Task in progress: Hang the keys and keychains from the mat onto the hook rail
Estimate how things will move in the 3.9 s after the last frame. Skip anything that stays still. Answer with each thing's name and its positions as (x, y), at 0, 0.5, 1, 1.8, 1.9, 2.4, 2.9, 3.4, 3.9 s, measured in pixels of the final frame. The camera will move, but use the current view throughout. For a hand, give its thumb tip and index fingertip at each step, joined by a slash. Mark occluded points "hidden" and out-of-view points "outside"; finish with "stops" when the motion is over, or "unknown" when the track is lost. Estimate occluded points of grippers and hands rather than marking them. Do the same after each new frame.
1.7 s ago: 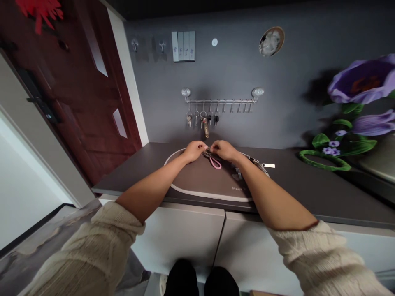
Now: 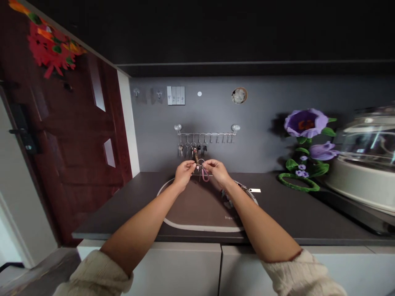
keys with pink loop strap: (203, 171) (211, 163) (215, 152) stops
left hand: (197, 164)/(195, 162) (200, 169)/(199, 170) (201, 170)/(201, 172) (199, 170)/(200, 171) (200, 170)/(199, 171) (200, 170)/(200, 171) (203, 167)/(203, 166) (218, 177)/(217, 176) (218, 183)/(217, 182)
right hand: (204, 164)/(204, 165) (212, 156)/(213, 158) (216, 145)/(214, 144) (214, 147)/(213, 147) (214, 147)/(213, 148) (216, 152)/(215, 152) (225, 158)/(225, 159) (227, 177)/(227, 177) (234, 191)/(229, 187)

